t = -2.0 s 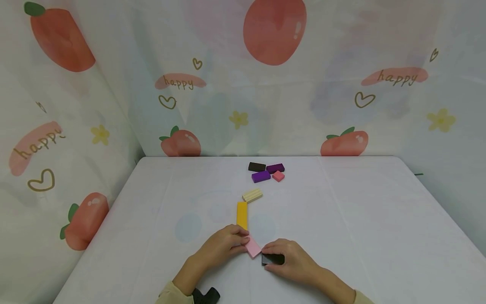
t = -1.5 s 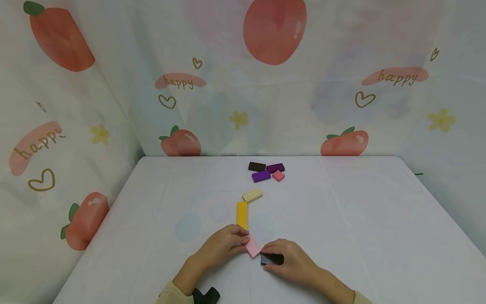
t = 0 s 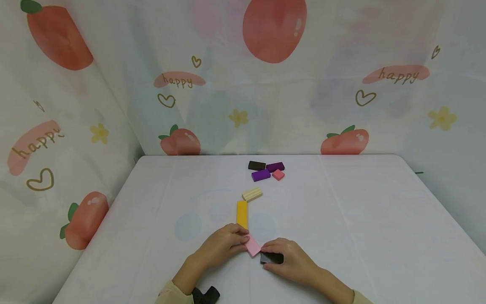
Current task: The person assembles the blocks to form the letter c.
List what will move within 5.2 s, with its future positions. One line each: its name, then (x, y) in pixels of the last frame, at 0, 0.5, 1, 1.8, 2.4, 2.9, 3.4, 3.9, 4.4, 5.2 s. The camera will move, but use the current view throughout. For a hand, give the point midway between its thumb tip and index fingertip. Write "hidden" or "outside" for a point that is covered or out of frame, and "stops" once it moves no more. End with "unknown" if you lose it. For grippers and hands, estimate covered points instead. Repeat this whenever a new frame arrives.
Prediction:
bright purple rectangular block: (260, 175) (260, 175) (260, 175) (260, 175) (260, 175) (261, 176) (261, 177) (264, 180) (265, 182) (267, 187)
right hand: (271, 258) (269, 256) (278, 240) (282, 198) (273, 183) (267, 177) (268, 179) (272, 182) (274, 186) (276, 190)

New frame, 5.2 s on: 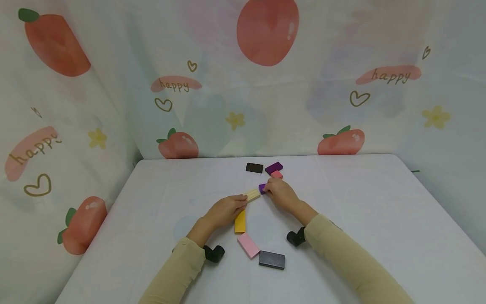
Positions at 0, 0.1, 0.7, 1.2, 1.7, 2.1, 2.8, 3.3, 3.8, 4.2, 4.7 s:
right hand: (273, 191) (273, 192) (273, 193) (273, 194) (273, 195) (273, 195) (272, 194) (277, 180) (289, 171) (292, 171) (282, 173)

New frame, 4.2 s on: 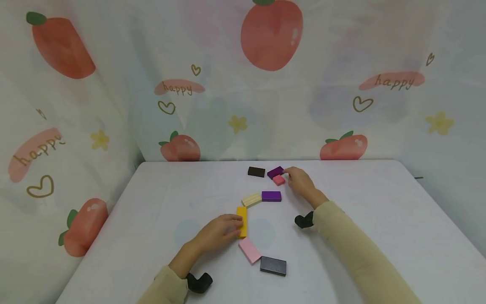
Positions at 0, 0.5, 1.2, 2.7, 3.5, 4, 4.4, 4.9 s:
dark purple rectangular block: (276, 171) (275, 173) (292, 174) (300, 192) (300, 203) (300, 208) (300, 214) (297, 225)
left hand: (252, 228) (275, 253) (280, 260) (285, 268) stops
right hand: (294, 175) (284, 177) (301, 178) (307, 197) (306, 209) (307, 216) (307, 223) (305, 234)

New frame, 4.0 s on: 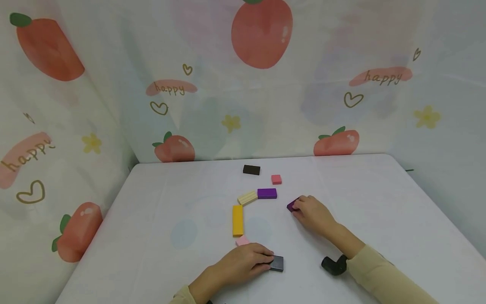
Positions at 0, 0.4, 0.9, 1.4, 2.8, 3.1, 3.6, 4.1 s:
dark purple rectangular block: (295, 204) (295, 210) (293, 221) (292, 233) (293, 248) (292, 251) (292, 254) (292, 257)
right hand: (302, 212) (302, 218) (301, 229) (298, 236) (298, 251) (296, 255) (296, 257) (295, 260)

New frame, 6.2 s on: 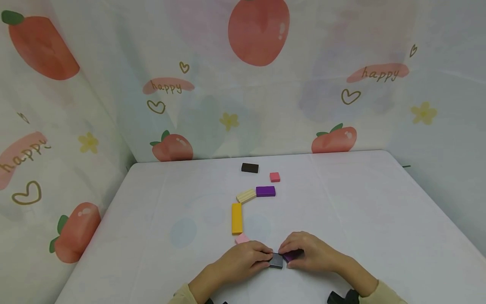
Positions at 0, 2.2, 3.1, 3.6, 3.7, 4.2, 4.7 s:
right hand: (291, 259) (292, 261) (292, 261) (292, 237) (292, 229) (287, 205) (274, 184)

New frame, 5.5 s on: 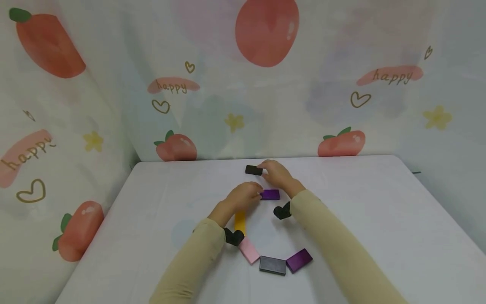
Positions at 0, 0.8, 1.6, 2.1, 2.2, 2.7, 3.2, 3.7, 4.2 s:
dark brown rectangular block: (254, 170) (254, 169) (262, 168) (284, 166) (286, 167) (294, 173) (296, 177) (296, 183) (294, 189)
right hand: (269, 171) (269, 175) (276, 173) (297, 171) (299, 171) (306, 176) (308, 180) (308, 187) (305, 194)

